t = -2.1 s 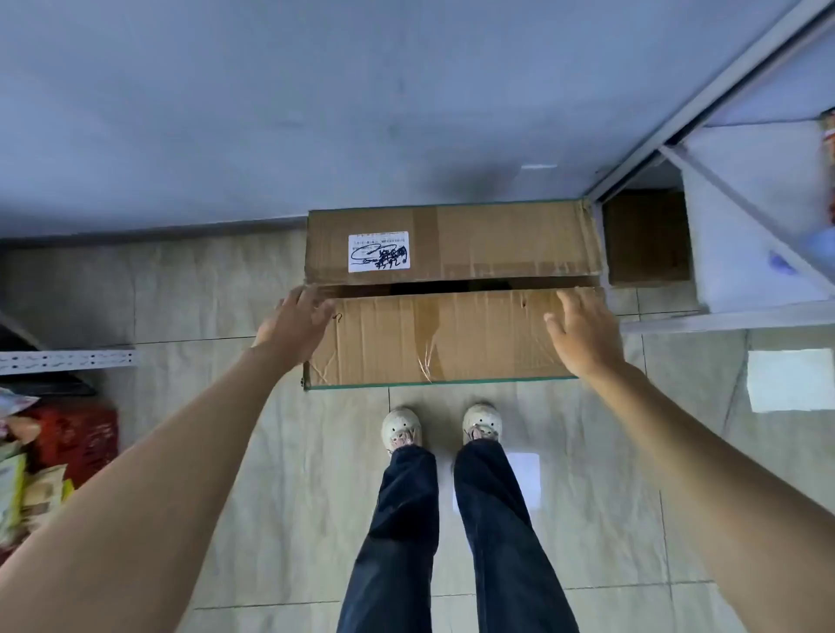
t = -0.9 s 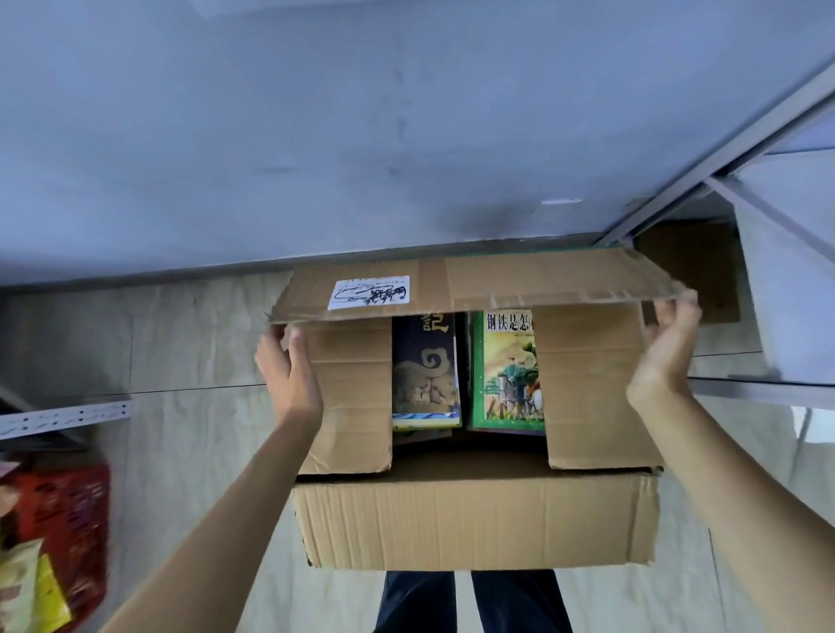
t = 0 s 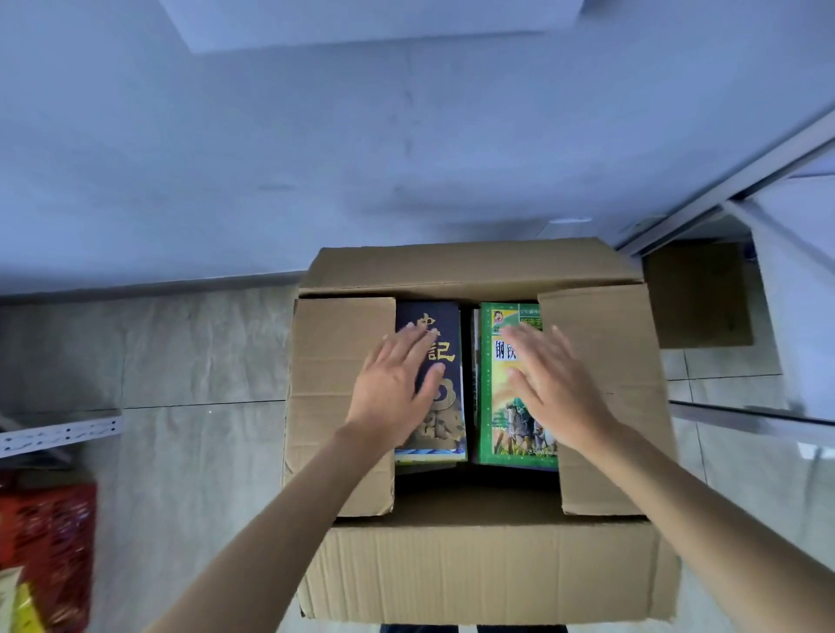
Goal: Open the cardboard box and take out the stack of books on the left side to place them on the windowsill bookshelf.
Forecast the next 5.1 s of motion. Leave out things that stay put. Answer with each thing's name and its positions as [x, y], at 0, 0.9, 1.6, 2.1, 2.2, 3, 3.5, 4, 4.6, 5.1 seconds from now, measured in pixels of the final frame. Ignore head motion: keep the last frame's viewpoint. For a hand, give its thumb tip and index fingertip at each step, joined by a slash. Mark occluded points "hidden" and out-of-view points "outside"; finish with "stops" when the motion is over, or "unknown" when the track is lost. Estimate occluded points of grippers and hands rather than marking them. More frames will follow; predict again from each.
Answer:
cardboard box: [478, 418] [477, 410] [491, 405] stops
left hand: [437, 360]/[433, 332] [318, 409]/[278, 389] [369, 358]/[379, 375] [393, 360]/[382, 378] [394, 369]/[386, 380] unknown
right hand: [508, 367]/[504, 329] [648, 392]/[647, 403] [438, 364]/[467, 370] [454, 353]/[470, 368] [450, 352]/[467, 368] unknown

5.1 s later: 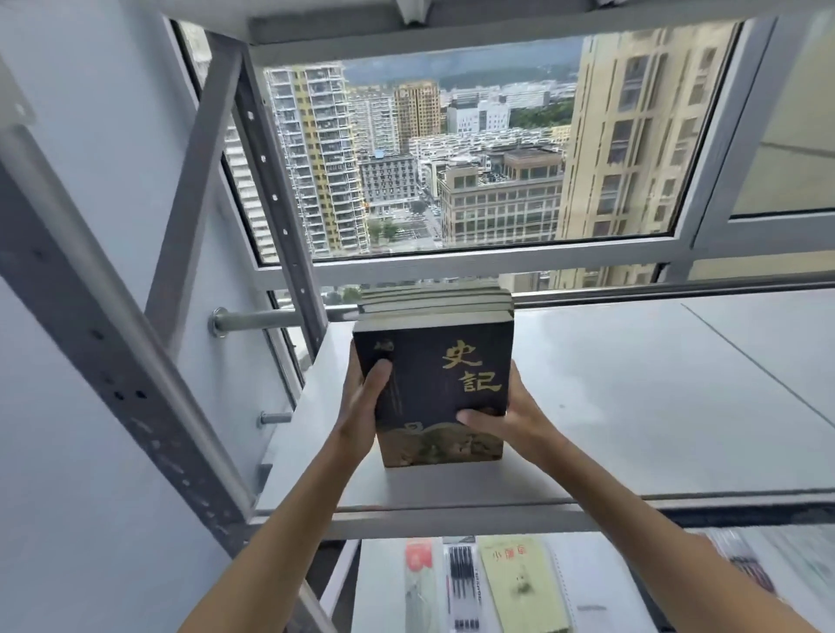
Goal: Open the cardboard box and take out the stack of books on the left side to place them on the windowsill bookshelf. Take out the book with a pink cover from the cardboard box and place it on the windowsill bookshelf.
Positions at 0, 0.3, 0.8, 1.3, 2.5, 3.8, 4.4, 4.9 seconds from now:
book stack with navy cover: [437, 388] [445, 388] [396, 342] [388, 358] hidden hidden hidden hidden
left hand: [401, 356]/[388, 337] [403, 377]/[381, 339] [375, 306]/[378, 320] [375, 326]/[350, 337] unknown
right hand: [451, 414]/[472, 361] [448, 431]/[472, 371] [389, 353]/[397, 358] [379, 346]/[395, 364] unknown

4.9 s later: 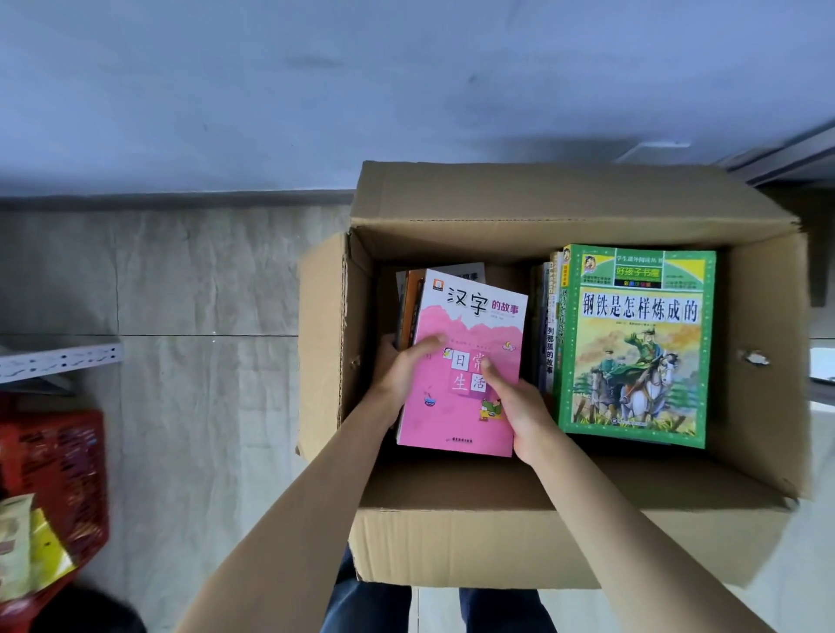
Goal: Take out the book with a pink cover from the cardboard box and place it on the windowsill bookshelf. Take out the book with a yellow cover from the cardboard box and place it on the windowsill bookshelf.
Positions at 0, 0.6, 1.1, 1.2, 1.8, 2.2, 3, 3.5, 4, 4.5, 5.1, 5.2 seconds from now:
book stack with pink cover: [463, 363] [523, 398] [418, 627] hidden hidden hidden hidden hidden hidden hidden hidden hidden
left hand: [448, 342]/[414, 336] [490, 370]/[462, 348] [247, 589]/[291, 403] unknown
right hand: [475, 357]/[473, 373] [549, 413]/[527, 390] unknown

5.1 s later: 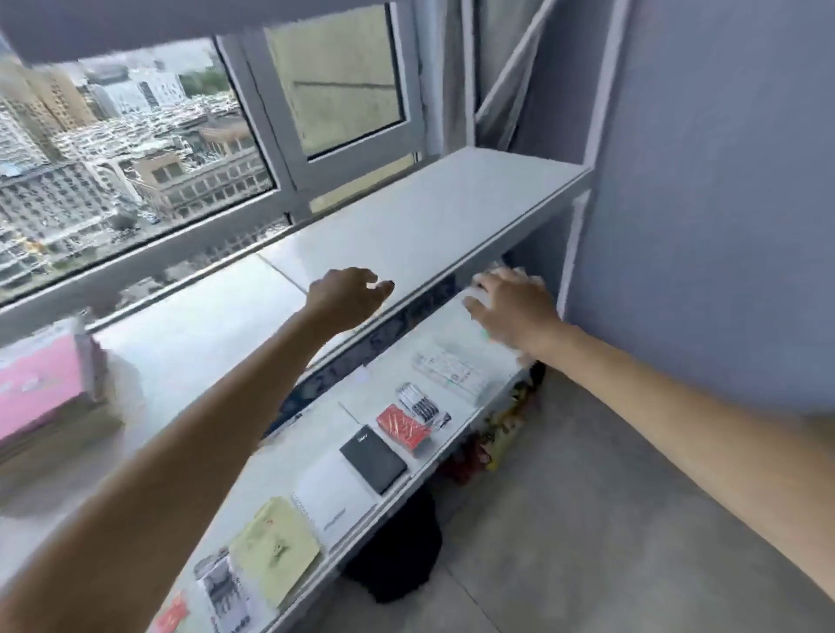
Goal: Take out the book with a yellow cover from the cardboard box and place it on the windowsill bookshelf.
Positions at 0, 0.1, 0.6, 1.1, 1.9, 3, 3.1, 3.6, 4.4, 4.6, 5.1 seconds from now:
left hand: [390, 281]/[377, 282] [505, 286]/[485, 286] outside outside outside outside outside outside outside outside outside
right hand: [466, 295]/[476, 281] [588, 301]/[596, 287] outside outside outside outside outside outside outside outside outside

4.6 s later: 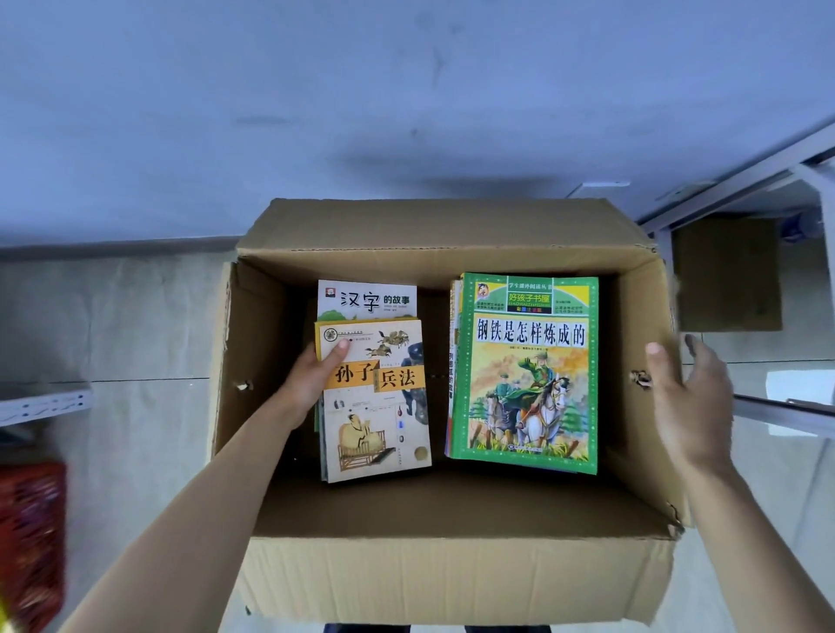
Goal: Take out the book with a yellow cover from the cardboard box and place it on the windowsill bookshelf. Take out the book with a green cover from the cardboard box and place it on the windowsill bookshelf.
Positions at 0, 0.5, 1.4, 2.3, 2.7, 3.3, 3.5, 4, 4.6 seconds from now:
book stack with yellow cover: [374, 395] [336, 424] hidden hidden hidden hidden hidden hidden hidden
left hand: [350, 341]/[353, 341] [263, 340]/[290, 350] unknown
right hand: [653, 340]/[668, 340] [365, 444]/[380, 396] unknown

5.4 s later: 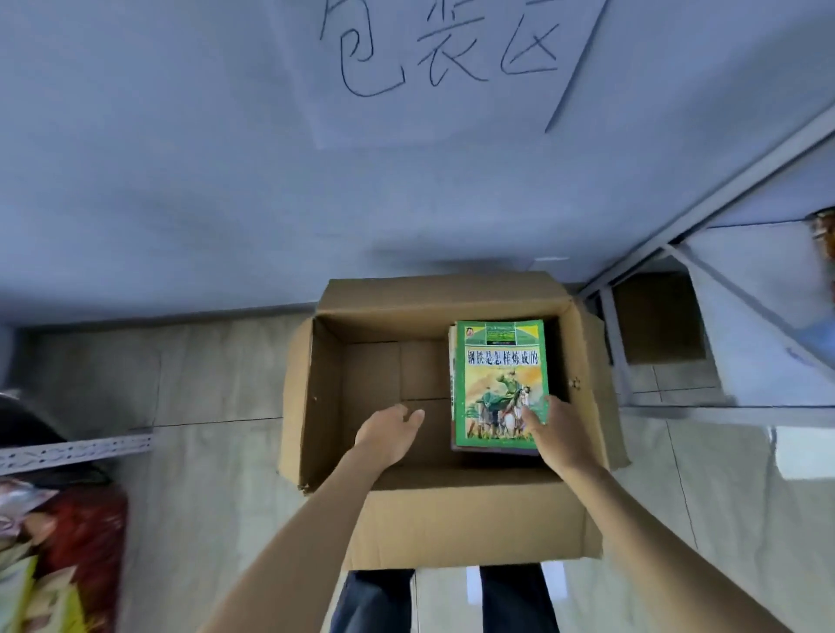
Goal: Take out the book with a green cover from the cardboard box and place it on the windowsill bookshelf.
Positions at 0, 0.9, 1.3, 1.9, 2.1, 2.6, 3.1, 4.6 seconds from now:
book stack with green cover: [500, 384] [501, 388] [503, 387] [474, 372] [424, 350] hidden hidden hidden
left hand: [420, 406]/[405, 412] [482, 375]/[444, 390] [476, 371]/[442, 388] [449, 370]/[456, 375] [391, 352]/[405, 358] unknown
right hand: [521, 405]/[543, 398] [520, 385]/[521, 395] [519, 386]/[525, 391] [508, 374]/[517, 354] [462, 349]/[465, 329] unknown

